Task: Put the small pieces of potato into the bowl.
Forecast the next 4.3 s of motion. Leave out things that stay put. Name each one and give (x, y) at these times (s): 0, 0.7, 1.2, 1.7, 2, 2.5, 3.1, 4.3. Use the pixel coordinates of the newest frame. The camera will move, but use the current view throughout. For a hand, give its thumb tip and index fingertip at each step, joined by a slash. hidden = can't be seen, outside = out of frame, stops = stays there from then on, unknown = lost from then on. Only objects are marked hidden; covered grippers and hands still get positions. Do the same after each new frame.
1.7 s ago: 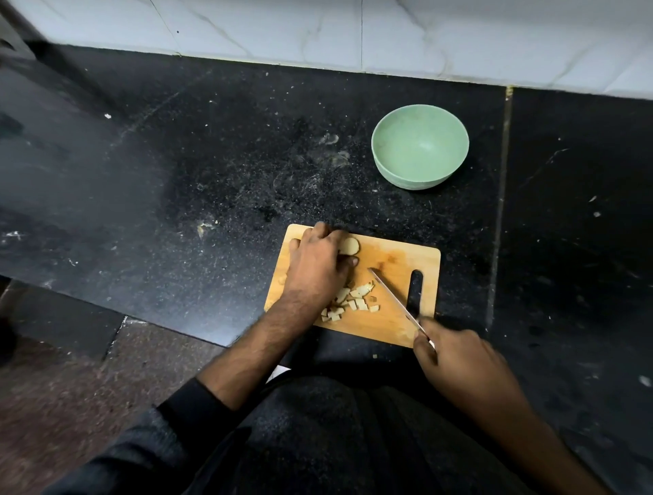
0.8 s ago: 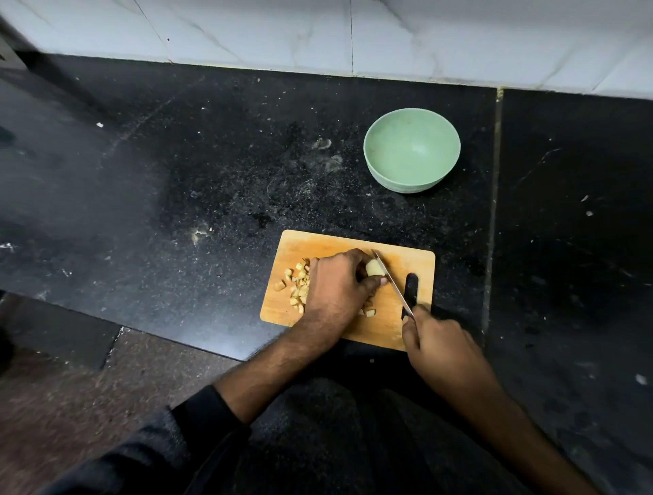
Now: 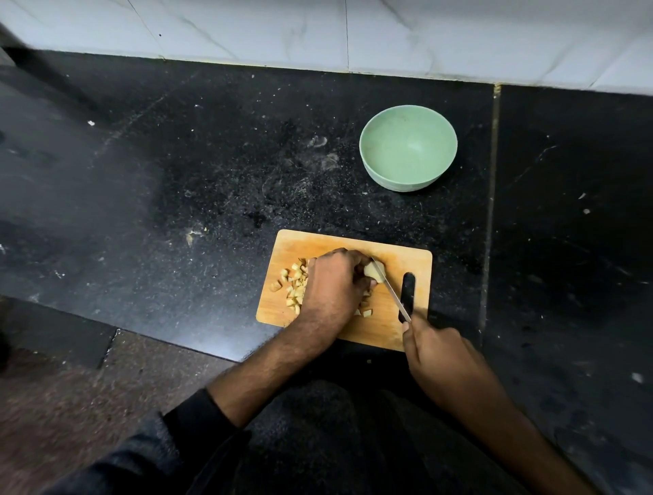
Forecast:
knife with black handle: (403, 310) (413, 333) (401, 320) (403, 311) (401, 309) (398, 309) (390, 313) (390, 322)
left hand: (374, 281)/(369, 263) (369, 284)/(363, 267) (369, 280)/(363, 261) (370, 278)/(368, 267) (375, 286)/(366, 259) (365, 278)/(366, 259) (363, 276)/(365, 269) (360, 275)/(360, 272)
right hand: (400, 322)/(402, 331) (415, 355)/(417, 357) (406, 338)/(405, 339) (406, 329)/(405, 331) (401, 325)/(403, 333) (398, 324)/(400, 333) (387, 328)/(390, 315) (393, 349)/(399, 354)

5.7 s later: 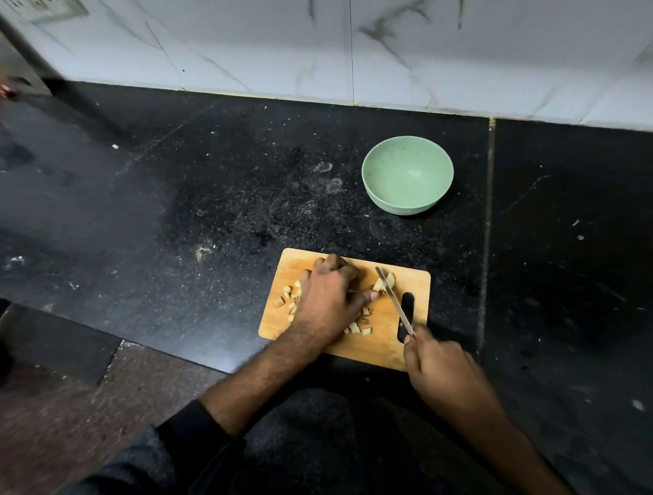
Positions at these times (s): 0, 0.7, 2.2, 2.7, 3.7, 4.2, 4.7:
knife with black handle: (403, 315) (392, 319) (384, 325) (387, 324) (385, 324) (380, 320) (374, 317)
potato chunk: (361, 283) (361, 282) (337, 287) (349, 286) (349, 284) (346, 286) hidden
left hand: (375, 290)/(363, 273) (352, 285)/(361, 273) (329, 285)/(342, 281) (339, 286)/(348, 274) (347, 283)/(347, 276) (341, 280)/(340, 279) (329, 288)/(334, 290)
right hand: (403, 334)/(402, 330) (395, 332)/(396, 334) (388, 338)/(390, 342) (389, 342)/(390, 345) (387, 338)/(387, 340) (381, 335)/(383, 341) (377, 329)/(378, 334)

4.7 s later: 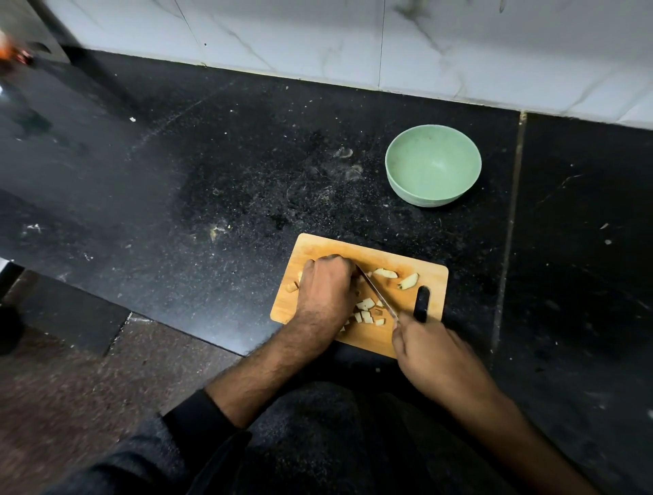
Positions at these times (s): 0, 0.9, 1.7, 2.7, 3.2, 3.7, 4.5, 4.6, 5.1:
knife with black handle: (390, 308) (417, 313) (428, 311) (437, 314) (432, 316) (433, 324) (427, 319) (425, 319) (419, 309)
left hand: (344, 276)/(349, 278) (370, 272)/(372, 259) (367, 274)/(380, 268) (397, 295)/(405, 293) (391, 269)/(390, 266) (411, 287)/(404, 284) (395, 273)/(386, 266) (384, 269)/(387, 268) (385, 273)/(383, 264)
right hand: (392, 320)/(392, 326) (421, 331)/(419, 341) (429, 328)/(428, 335) (438, 330)/(443, 347) (433, 332)/(434, 345) (431, 336)/(434, 351) (427, 332)/(425, 336) (426, 332)/(424, 337) (420, 324)/(416, 322)

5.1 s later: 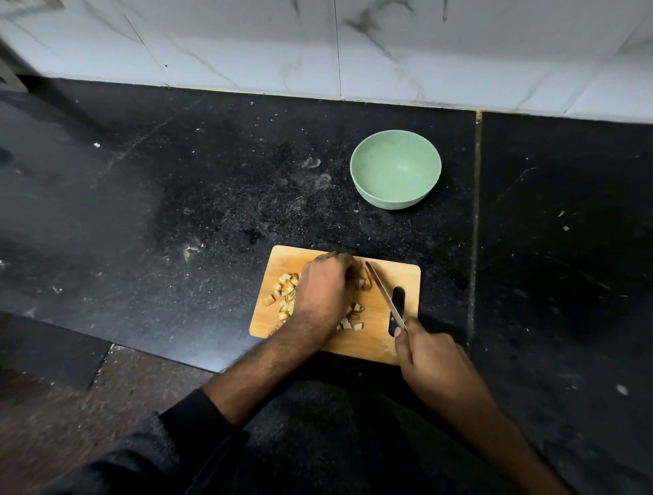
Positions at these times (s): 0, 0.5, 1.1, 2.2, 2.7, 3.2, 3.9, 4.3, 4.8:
knife with black handle: (394, 310) (383, 315) (378, 307) (398, 318) (401, 308) (405, 314) (399, 322) (388, 311) (407, 318)
left hand: (359, 277)/(357, 268) (349, 274)/(360, 272) (348, 274)/(362, 271) (350, 272)/(350, 262) (346, 273)/(346, 261) (374, 275)/(369, 263) (368, 278)/(365, 273) (361, 279)/(360, 271) (352, 280)/(356, 264)
right hand: (395, 325)/(393, 323) (380, 330)/(382, 326) (382, 324)/(380, 318) (399, 329)/(397, 334) (404, 320)/(402, 320) (406, 330)/(405, 337) (401, 337)/(401, 340) (390, 327)/(392, 335) (412, 343)/(414, 356)

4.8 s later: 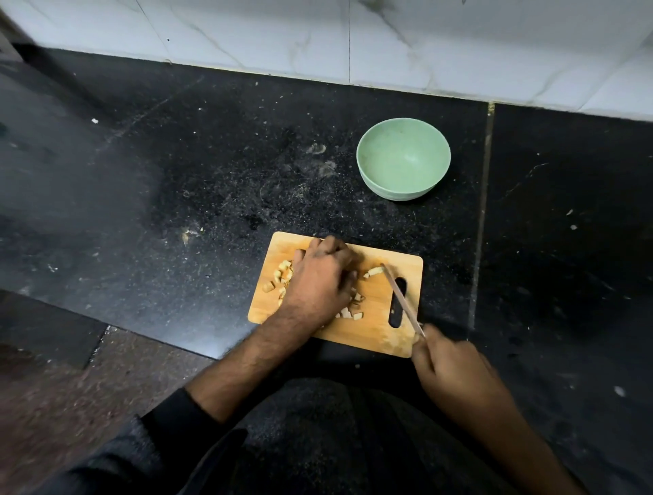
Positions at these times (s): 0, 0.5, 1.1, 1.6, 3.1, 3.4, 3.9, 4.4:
knife with black handle: (408, 311) (396, 326) (387, 302) (396, 313) (357, 290) (347, 277) (383, 316) (383, 316)
bunch of diced potato pieces: (284, 282) (342, 302) (350, 301) (350, 301) (341, 292) (326, 291) (325, 295) (315, 290)
left hand: (353, 271)/(359, 255) (333, 261)/(342, 252) (353, 263)/(352, 262) (342, 264)/(351, 261) (343, 292)/(334, 263) (313, 271)/(306, 245) (321, 272)/(324, 248) (287, 268)/(292, 246)
right hand: (412, 337)/(414, 350) (406, 333)/(401, 332) (390, 313)/(390, 322) (404, 332)/(401, 335) (390, 313)/(393, 278) (362, 310)/(372, 274) (329, 292)/(321, 271) (320, 290)/(334, 251)

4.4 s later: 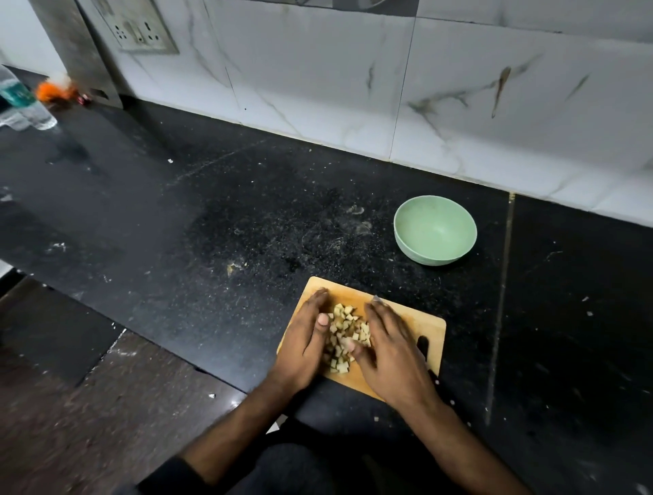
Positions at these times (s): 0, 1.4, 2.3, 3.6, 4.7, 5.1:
knife with black handle: (433, 376) (378, 324) (399, 339) (423, 344) stops
bunch of diced potato pieces: (346, 335) (348, 333) (366, 331) (327, 333) (373, 276) (428, 213)
left hand: (327, 310)/(329, 291) (336, 319)/(342, 308) (378, 341)/(376, 317) (286, 295)/(299, 281) (347, 242)/(387, 245) (406, 170)/(450, 187)
right hand: (351, 336)/(365, 302) (387, 346)/(379, 339) (405, 352)/(399, 332) (327, 324)/(334, 293) (376, 265)/(362, 266) unknown

